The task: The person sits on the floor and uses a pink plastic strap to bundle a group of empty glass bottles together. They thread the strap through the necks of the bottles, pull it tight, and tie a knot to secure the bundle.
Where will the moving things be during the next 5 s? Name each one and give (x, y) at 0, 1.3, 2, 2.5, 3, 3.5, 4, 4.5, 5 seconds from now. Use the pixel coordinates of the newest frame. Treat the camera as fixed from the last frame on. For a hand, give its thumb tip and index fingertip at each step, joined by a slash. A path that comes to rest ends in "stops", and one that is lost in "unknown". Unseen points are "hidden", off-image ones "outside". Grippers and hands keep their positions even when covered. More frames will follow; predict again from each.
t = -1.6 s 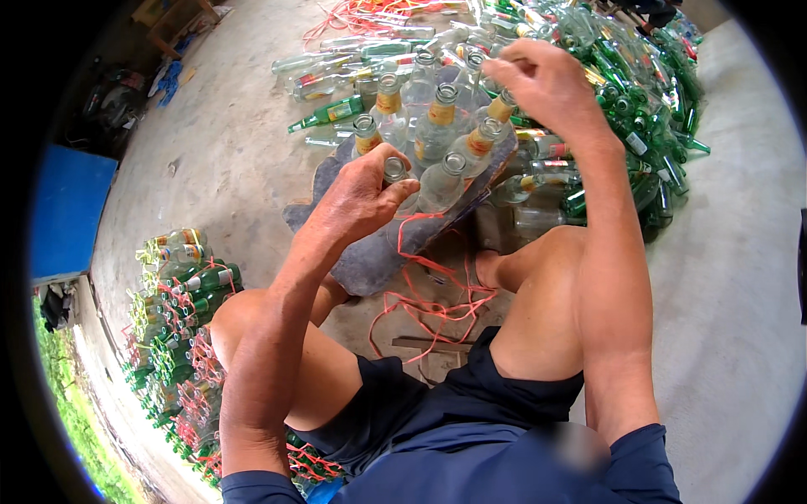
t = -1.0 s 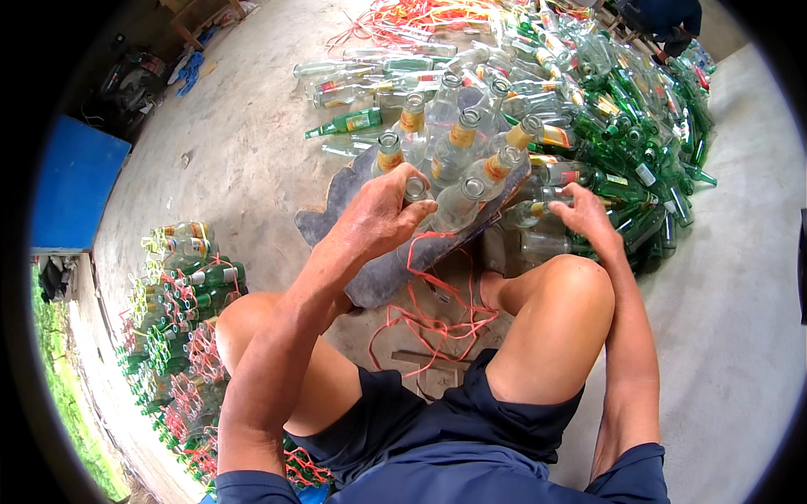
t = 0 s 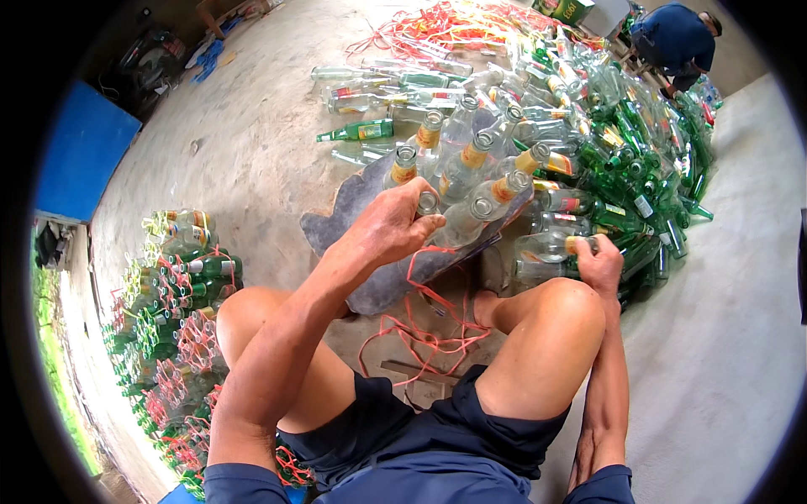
clear glass bottle with yellow label: (550, 246) (480, 129) (467, 151) (458, 153) (451, 169) (450, 174) (448, 176) (444, 193) (449, 190)
right hand: (580, 240)/(587, 247) (566, 53)/(583, 89) (485, 107)/(522, 126) (465, 102)/(501, 111) (457, 138)/(491, 134) (461, 139)/(491, 132) (456, 141)/(484, 135) (450, 174)/(473, 167) (454, 173)/(477, 166)

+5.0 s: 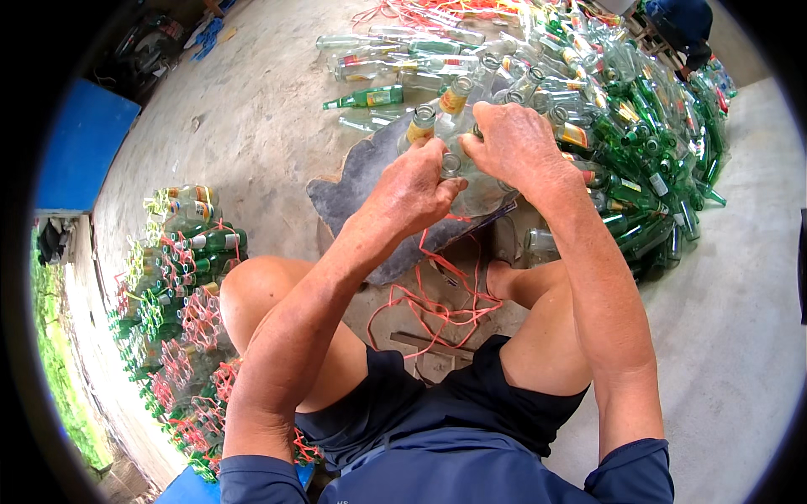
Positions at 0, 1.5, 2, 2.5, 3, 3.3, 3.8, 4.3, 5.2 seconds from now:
pink plastic strap: (438, 304) (438, 304) (426, 305) (426, 305) (426, 310) (430, 317) (435, 315) (441, 319) (446, 326)
left hand: (457, 180)/(446, 160) (457, 177)/(443, 161) (449, 183)/(440, 163) (446, 186)/(438, 154) (445, 191)/(434, 153) (447, 194)/(434, 155) (440, 195)/(429, 153) (422, 200)/(411, 177) (486, 227)/(485, 159)
right hand: (469, 136)/(493, 130) (482, 230)/(485, 223) (422, 262)/(420, 237) (417, 260)/(416, 242) (425, 247)/(423, 244) (437, 246)/(440, 235) (462, 234)/(462, 227) (483, 230)/(483, 226) (519, 213)/(526, 215)

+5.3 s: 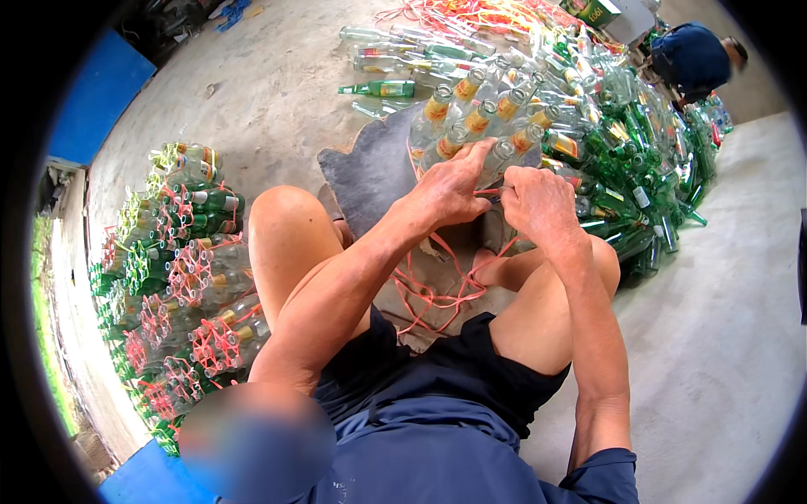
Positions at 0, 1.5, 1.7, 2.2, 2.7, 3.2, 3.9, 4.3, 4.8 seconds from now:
pink plastic strap: (438, 287) (462, 277) (462, 282) (454, 280) stops
left hand: (484, 198)/(489, 140) (492, 172)/(496, 148) (495, 172)/(495, 154) (495, 170)/(499, 143) (494, 170)/(496, 144) (494, 170)/(494, 143) (486, 178)/(484, 147) (484, 191)/(504, 171) (494, 190)/(497, 179)
right hand: (513, 188)/(518, 191) (503, 149)/(506, 150) (501, 144)/(509, 145) (508, 131)/(519, 135) (523, 144)/(532, 150) (515, 167)/(523, 176) (509, 195)/(513, 194) (502, 196)/(505, 192) (508, 194)/(516, 201)

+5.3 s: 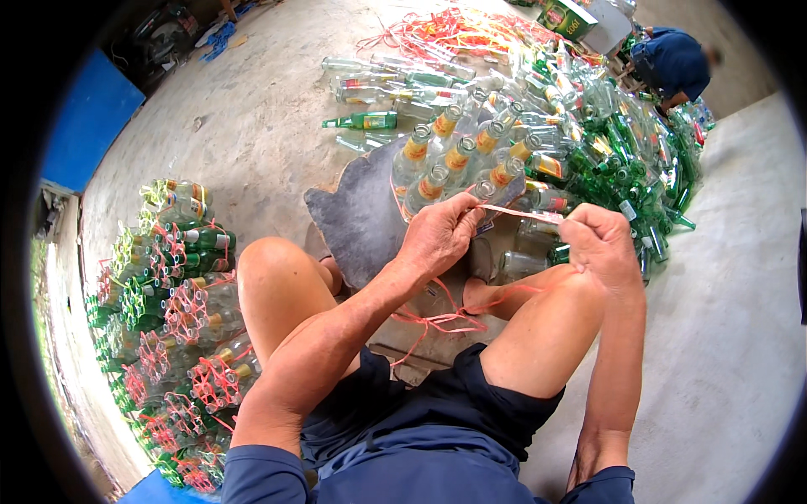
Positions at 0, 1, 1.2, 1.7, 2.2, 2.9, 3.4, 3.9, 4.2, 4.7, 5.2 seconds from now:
pink plastic strap: (444, 316) (533, 249) (529, 238) (490, 212) (484, 215) (502, 209) (496, 204) (486, 216) (497, 217) (500, 223) (506, 230)
left hand: (478, 213)/(479, 212) (465, 200)/(473, 213) (456, 198)/(466, 212) (431, 194)/(447, 209) (425, 188)/(441, 203) (426, 187)/(442, 201) (427, 187)/(441, 204) (424, 190)/(440, 204) (425, 189)/(438, 207) (423, 187)/(438, 205) (440, 198)/(445, 204)
right hand: (563, 223)/(568, 239) (626, 124)/(615, 124) (590, 116)/(582, 117) (491, 91)/(489, 92) (468, 100)/(473, 99) (504, 99)/(513, 105) (492, 86)/(498, 94) (486, 87)/(496, 95) (495, 98)/(505, 107) (515, 108)/(515, 113) (525, 125)/(524, 133)

